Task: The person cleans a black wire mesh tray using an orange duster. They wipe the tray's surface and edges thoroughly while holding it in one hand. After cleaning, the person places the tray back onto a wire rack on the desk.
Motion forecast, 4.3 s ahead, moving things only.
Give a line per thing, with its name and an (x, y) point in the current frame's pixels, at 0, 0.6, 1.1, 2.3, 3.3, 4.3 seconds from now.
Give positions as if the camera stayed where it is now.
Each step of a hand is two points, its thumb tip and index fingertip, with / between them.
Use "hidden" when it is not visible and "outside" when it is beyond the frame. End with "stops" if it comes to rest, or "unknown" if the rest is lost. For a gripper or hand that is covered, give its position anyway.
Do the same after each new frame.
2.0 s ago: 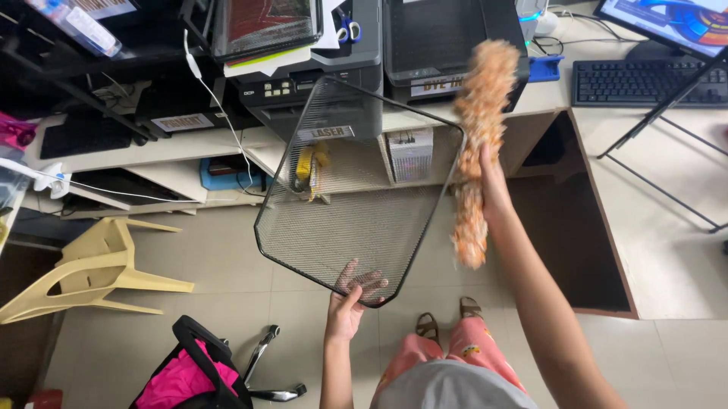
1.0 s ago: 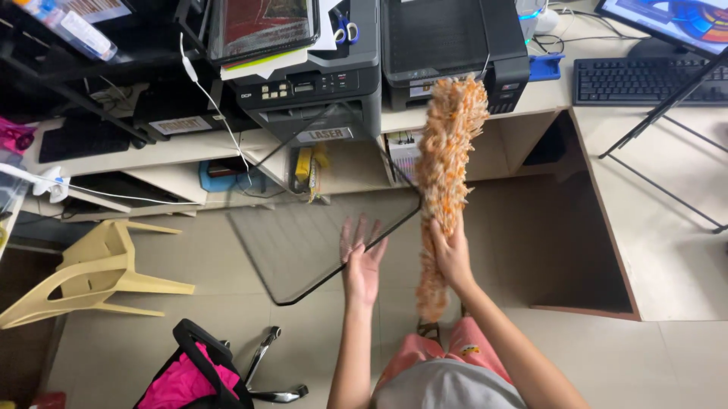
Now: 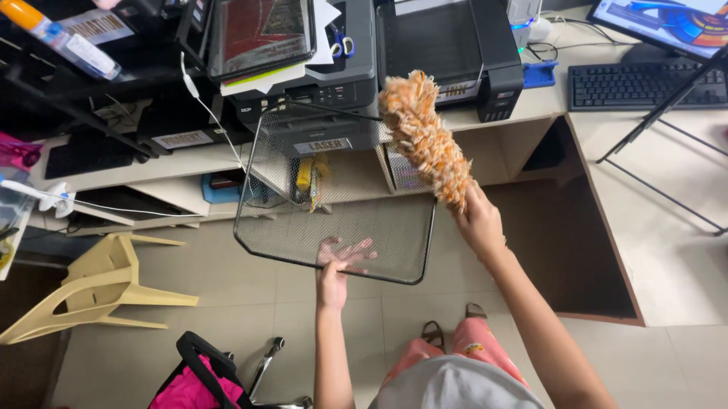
orange fluffy duster: (446, 173) (481, 165) (456, 213) (415, 218) (401, 262) (449, 261)
black wire mesh tray: (339, 193) (356, 215) (359, 200) (332, 192) (346, 204) (344, 245)
left hand: (342, 262)/(339, 238) (330, 269)/(332, 251) (306, 271)/(328, 237) (355, 259)/(355, 241) (331, 280)/(336, 263) (396, 304)/(386, 259)
right hand: (452, 207)/(459, 183) (476, 187)/(474, 173) (451, 214)/(442, 214) (428, 249)/(430, 229) (436, 280)/(421, 260) (448, 254)/(432, 247)

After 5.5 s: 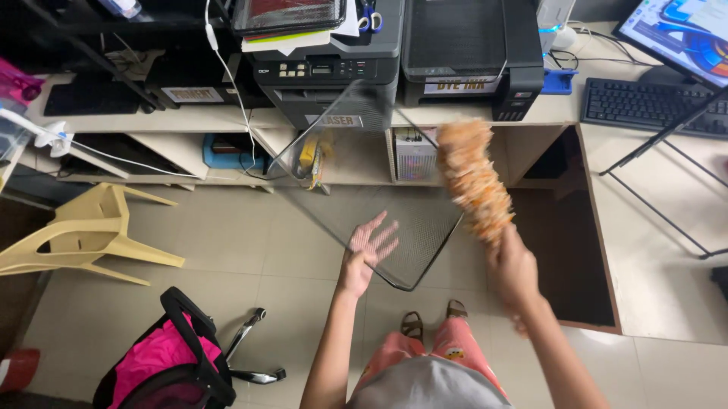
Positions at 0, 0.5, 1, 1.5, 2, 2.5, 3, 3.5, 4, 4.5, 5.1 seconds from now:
orange fluffy duster: (489, 216) (415, 204) (448, 224) (516, 148) (503, 146) (507, 210) (493, 166) (532, 146) (492, 158) (493, 205) (486, 165)
black wire mesh tray: (370, 187) (430, 151) (449, 147) (467, 162) (464, 158) (407, 102) (427, 115) (475, 165) (446, 154) (456, 151) (455, 168)
left hand: (371, 252)/(376, 221) (388, 200)/(398, 183) (407, 185)/(411, 168) (437, 191)/(433, 173) (441, 189)/(422, 164) (400, 157)/(374, 141) (404, 164)/(381, 149) (407, 194)/(399, 175) (390, 148)/(418, 135) (428, 156)/(411, 126) (427, 181)/(415, 153)
right hand: (489, 242)/(497, 228) (425, 233)/(425, 219) (462, 261)/(461, 236) (516, 170)/(519, 156) (507, 173)/(509, 152) (509, 229)/(513, 210) (508, 189)/(507, 176) (536, 155)/(534, 131) (516, 208)/(523, 175) (514, 229)/(504, 208) (507, 196)/(503, 176)

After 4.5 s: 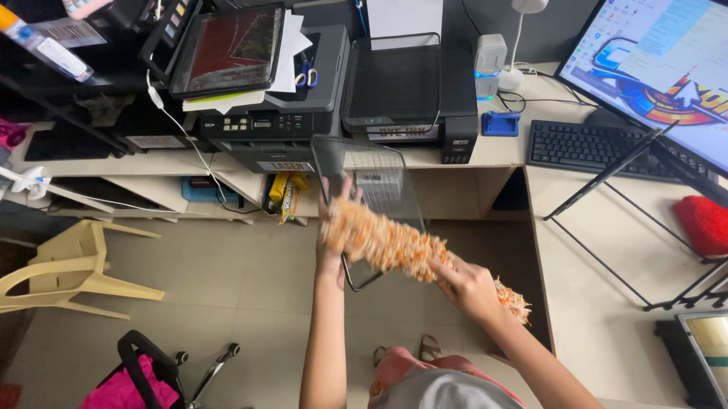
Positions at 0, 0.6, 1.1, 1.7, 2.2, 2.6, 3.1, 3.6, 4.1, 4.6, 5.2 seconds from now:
orange fluffy duster: (419, 257) (411, 217) (386, 239) (370, 246) (440, 161) (307, 121) (326, 78) (336, 86) (342, 107) (358, 124) (431, 165)
black wire mesh tray: (370, 210) (378, 221) (378, 214) (353, 204) (298, 201) (217, 140) outside (219, 37) (234, 53) (221, 50) (221, 50)
left hand: (334, 220)/(330, 183) (349, 236)/(340, 207) (331, 255)/(318, 228) (299, 245)/(299, 223) (236, 238)/(224, 219) (174, 154)/(133, 143) (186, 74)/(179, 41) (252, 97)/(265, 73) (248, 112)/(256, 103) (267, 105)/(272, 98) (398, 167)/(403, 145)
right hand: (440, 281)/(427, 261) (433, 248)/(427, 228) (407, 268)/(403, 244) (394, 281)/(381, 259) (438, 189)/(446, 162) (334, 171)/(330, 128) (318, 106)/(332, 83) (326, 106)/(339, 91) (332, 121)/(345, 108) (348, 135)/(361, 124) (418, 173)/(437, 164)

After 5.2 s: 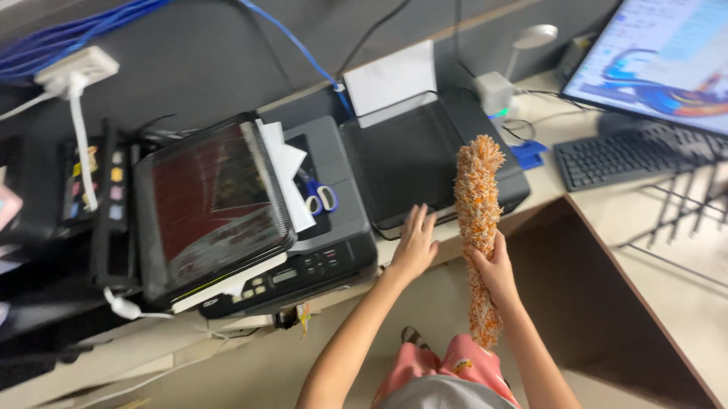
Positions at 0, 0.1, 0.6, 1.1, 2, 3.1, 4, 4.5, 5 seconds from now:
orange fluffy duster: (479, 233) (486, 239) (528, 265) (481, 309) (497, 350) outside (539, 300) (545, 360) (494, 372)
black wire mesh tray: (407, 161) (407, 161) (420, 172) (517, 229) (426, 407) (373, 408) outside (444, 396) outside
left hand: (438, 242)/(435, 216) (444, 236)/(442, 202) (433, 211)/(443, 190) (463, 303)/(453, 271) outside outside/(390, 384) outside outside outside/(419, 385)
right hand: (469, 248)/(482, 228) (476, 253)/(490, 232) (519, 280)/(532, 258) (538, 327)/(517, 304) (481, 344)/(456, 345) outside (536, 322)/(532, 303) (535, 362)/(521, 341) (499, 405)/(499, 382)

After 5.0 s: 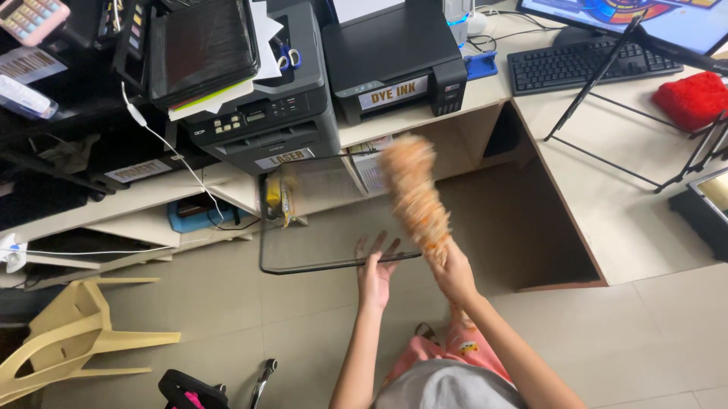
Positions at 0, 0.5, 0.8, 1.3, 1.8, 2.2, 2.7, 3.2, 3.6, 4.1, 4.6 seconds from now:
orange fluffy duster: (430, 227) (442, 227) (419, 242) (454, 208) (456, 221) (443, 229) (441, 198) (411, 231) (484, 177) (477, 208) (448, 216)
black wire mesh tray: (339, 212) (335, 203) (322, 208) (368, 230) (363, 200) (367, 191) (354, 197) (350, 201) (371, 218) (374, 199) (345, 197)
left hand: (377, 252)/(367, 232) (358, 258)/(355, 234) (341, 265)/(341, 246) (343, 289)/(353, 269) (344, 267)/(348, 246) (387, 247)/(381, 227) (365, 267)/(361, 241) (349, 276)/(349, 254) (342, 297)/(351, 266) (286, 304)/(320, 243) (351, 238)/(338, 218)
right hand: (429, 249)/(435, 239) (448, 248)/(451, 236) (435, 265)/(437, 246) (472, 200)/(448, 209) (448, 231)/(441, 215) (429, 247)/(440, 226) (442, 225)/(446, 209) (426, 258)/(427, 237) (489, 184)/(481, 179) (476, 205)/(459, 197) (448, 238)/(446, 234)

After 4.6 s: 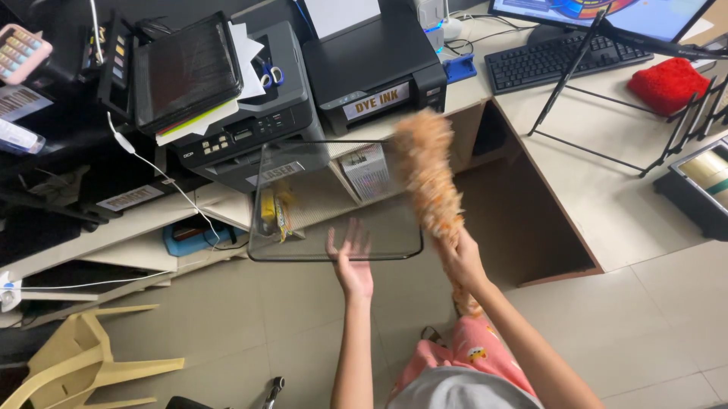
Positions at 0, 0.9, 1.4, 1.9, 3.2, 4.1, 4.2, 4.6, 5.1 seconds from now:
orange fluffy duster: (439, 214) (420, 228) (402, 173) (419, 159) (449, 132) (415, 165) (417, 179) (440, 128) (415, 137)
black wire mesh tray: (336, 202) (358, 134) (409, 145) (422, 155) (375, 150) (393, 170) (392, 170) (401, 159) (397, 168)
left hand: (345, 242)/(331, 224) (329, 196)/(342, 173) (374, 175)/(367, 167) (390, 169)/(380, 158) (349, 187)/(344, 176) (343, 166)/(341, 155) (347, 167)/(344, 155) (370, 173)/(371, 154) (367, 193)/(370, 172)
right hand: (441, 235)/(438, 232) (435, 248)/(434, 235) (422, 195)/(417, 175) (438, 179)/(436, 163) (460, 147)/(462, 140) (445, 187)/(442, 158) (447, 207)/(444, 173) (454, 149)/(450, 136) (441, 158)/(435, 141)

